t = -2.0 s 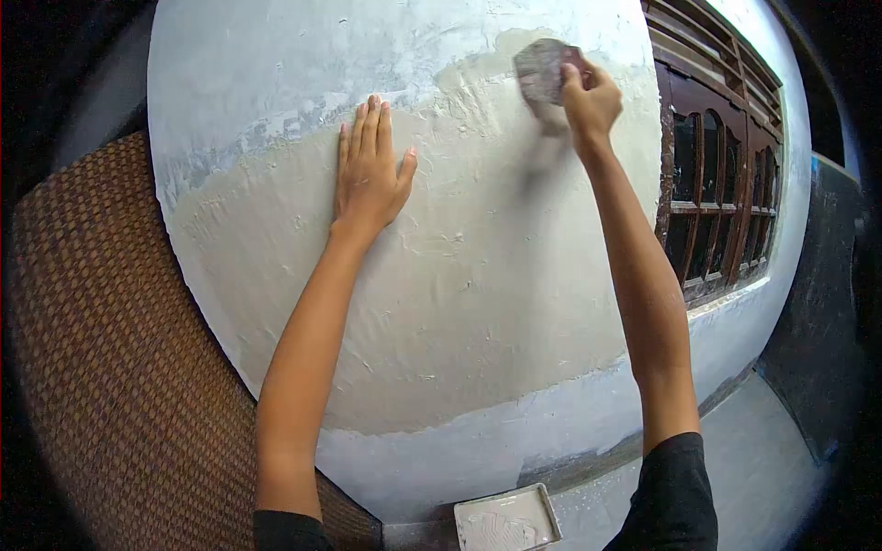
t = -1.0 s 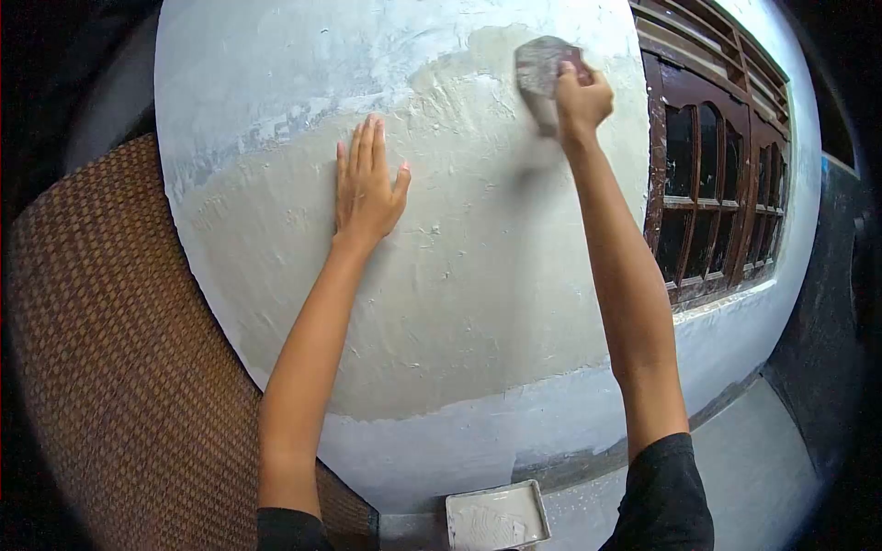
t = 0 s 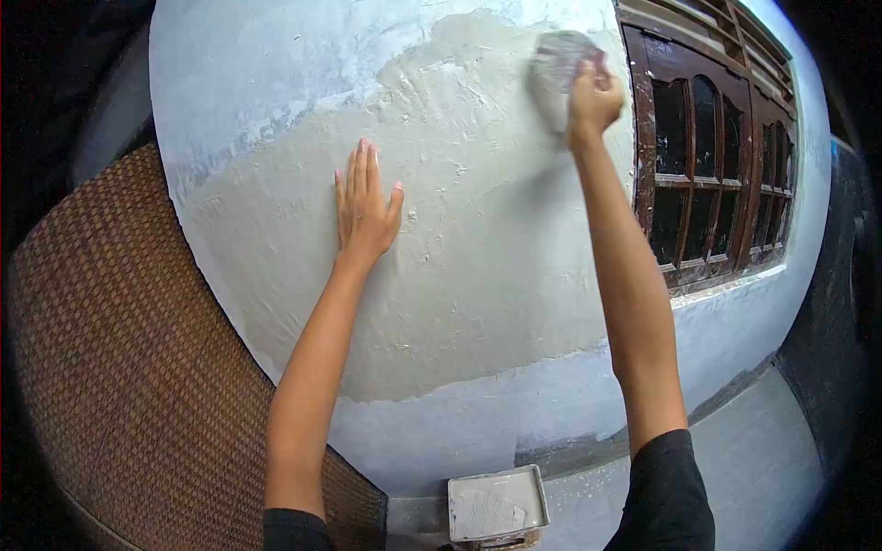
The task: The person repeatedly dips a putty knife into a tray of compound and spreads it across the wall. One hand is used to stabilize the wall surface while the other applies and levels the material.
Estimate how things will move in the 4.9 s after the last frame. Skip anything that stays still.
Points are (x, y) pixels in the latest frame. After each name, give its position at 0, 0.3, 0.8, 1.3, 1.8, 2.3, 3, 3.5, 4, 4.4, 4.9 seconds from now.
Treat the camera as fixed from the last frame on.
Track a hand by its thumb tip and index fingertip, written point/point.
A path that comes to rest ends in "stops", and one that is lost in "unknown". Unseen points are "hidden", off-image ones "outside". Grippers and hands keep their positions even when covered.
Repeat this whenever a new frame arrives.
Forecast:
maroon putty scraper: (568, 62) (507, 82) (530, 164) (477, 423) (514, 510) (519, 521) (519, 520) (506, 522) (497, 502) (485, 437) (476, 314)
right hand: (580, 63)/(586, 66) (523, 77)/(532, 76) (548, 162)/(554, 156) (486, 417)/(486, 413) (528, 508)/(524, 506) (527, 518)/(524, 516) (525, 517)/(520, 515) (504, 518)/(503, 515) (500, 496)/(494, 495) (493, 434)/(482, 425) (493, 327)/(484, 313)

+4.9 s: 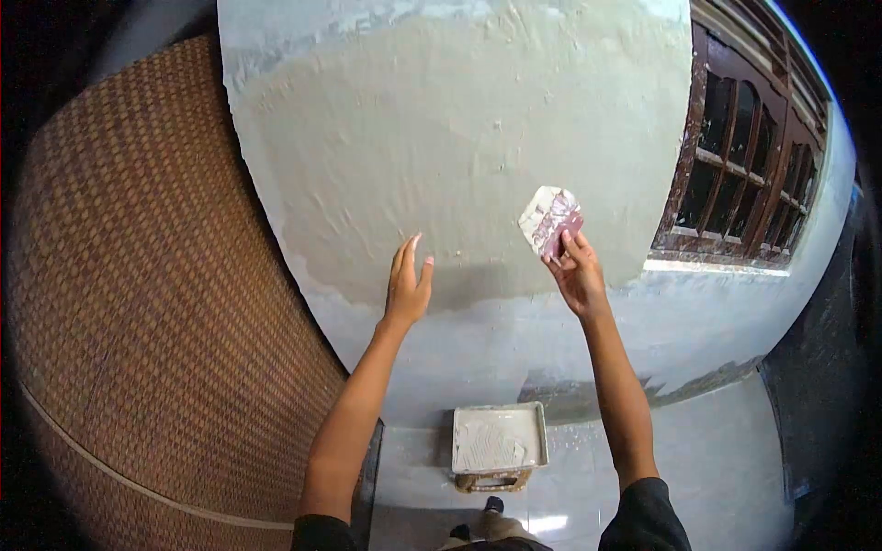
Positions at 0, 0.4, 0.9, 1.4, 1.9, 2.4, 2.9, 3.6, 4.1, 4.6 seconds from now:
maroon putty scraper: (551, 222) (584, 93) (543, 9) (541, 24) (535, 52) (571, 2) (561, 2) (624, 2) (590, 12) (624, 16)
left hand: (430, 259)/(417, 234) (453, 128)/(436, 101) (461, 48)/(445, 21) (456, 39)/(444, 6) (463, 37)/(451, 4) stops
right hand: (566, 235)/(557, 223) (602, 112)/(588, 106) (550, 34)/(550, 11) (552, 51)/(546, 29) (548, 79)/(542, 60) outside outside outside (608, 7)/(614, 1) (631, 16)/(636, 12)

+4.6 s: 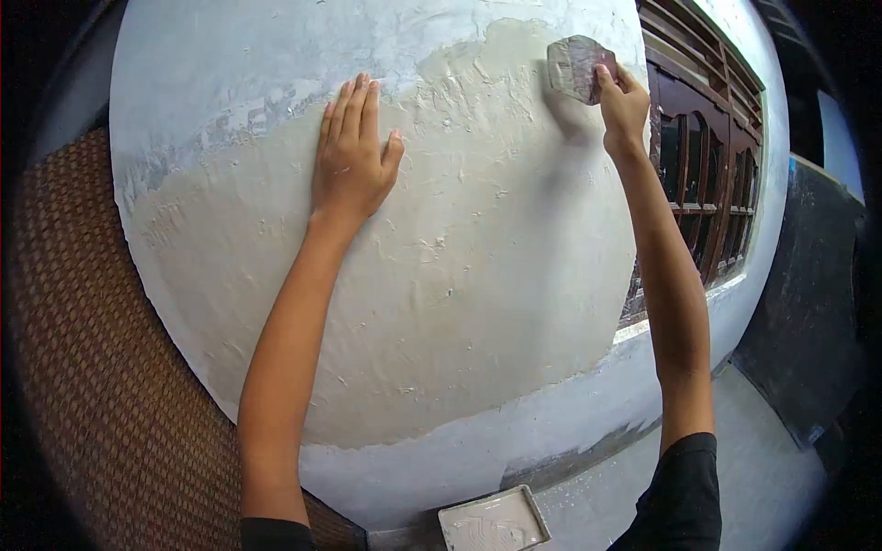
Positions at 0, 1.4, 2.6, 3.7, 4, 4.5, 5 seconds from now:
maroon putty scraper: (580, 69) (587, 64) (505, 48) (532, 54) (568, 57) (549, 77) (594, 81)
left hand: (394, 130)/(375, 80) (393, 133)/(372, 83) (395, 133)/(375, 82) (399, 135)/(377, 85) (400, 134)/(377, 82) (418, 155)/(392, 100) (435, 177)/(409, 121)
right hand: (590, 67)/(593, 61) (602, 60)/(607, 57) (518, 36)/(517, 26) (553, 48)/(564, 41) (590, 56)/(597, 50) (569, 71)/(573, 63) (608, 79)/(615, 80)

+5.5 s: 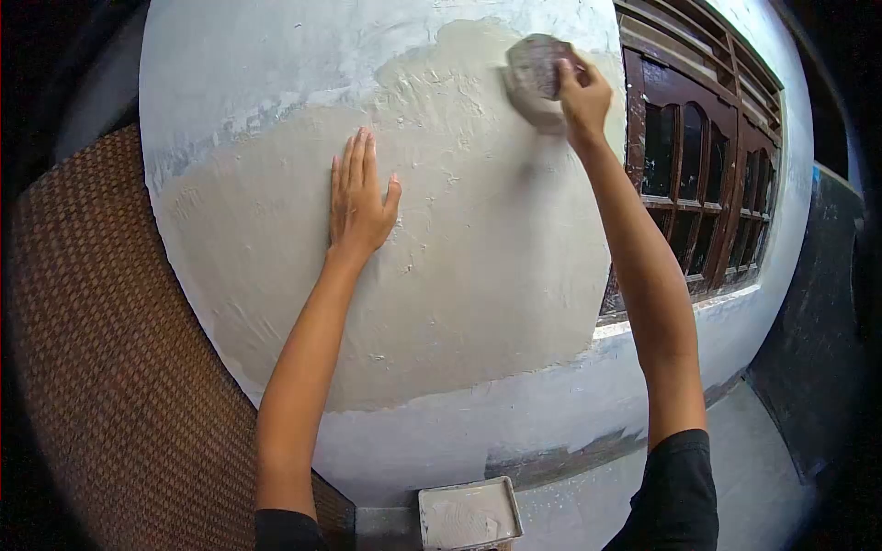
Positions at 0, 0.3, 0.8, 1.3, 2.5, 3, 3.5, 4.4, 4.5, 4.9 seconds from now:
maroon putty scraper: (542, 66) (538, 66) (539, 65) (579, 62) (550, 166) (446, 378) (476, 501) (465, 538) stops
right hand: (561, 62)/(567, 56) (556, 60)/(563, 52) (556, 56)/(564, 49) (594, 57)/(603, 55) (568, 164)/(573, 161) (459, 373)/(459, 366) (482, 493)/(481, 496) (471, 536)/(462, 533) stops

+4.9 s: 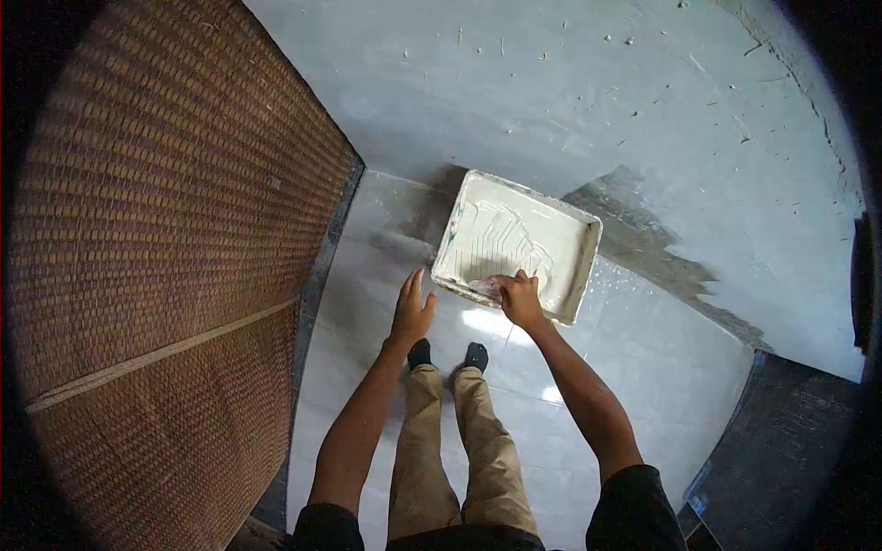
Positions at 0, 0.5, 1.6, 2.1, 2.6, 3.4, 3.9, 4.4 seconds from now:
right hand: (503, 292)/(490, 281) (499, 271)/(492, 268) unknown

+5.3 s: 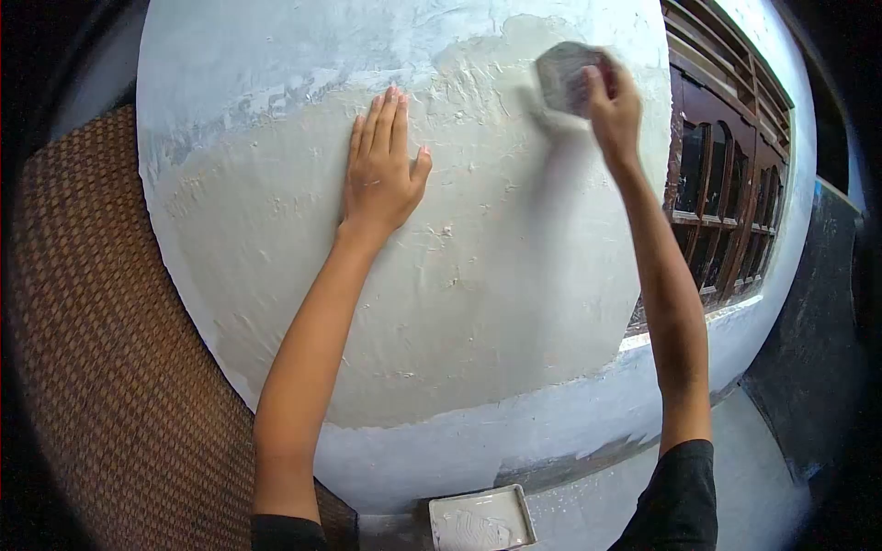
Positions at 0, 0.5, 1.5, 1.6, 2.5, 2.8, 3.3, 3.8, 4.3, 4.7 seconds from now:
maroon putty scraper: (572, 77) (544, 105) (598, 97) (613, 83) (602, 93) (595, 105) (612, 93) (637, 96) (606, 107) (612, 98)
right hand: (588, 70)/(592, 53) (563, 96)/(567, 70) (616, 86)/(623, 71) (625, 76)/(632, 64) (619, 85)/(622, 77) (617, 95)/(623, 80) (630, 86)/(634, 75) (650, 91)/(659, 84) (625, 96)/(629, 81) (630, 89)/(638, 76)

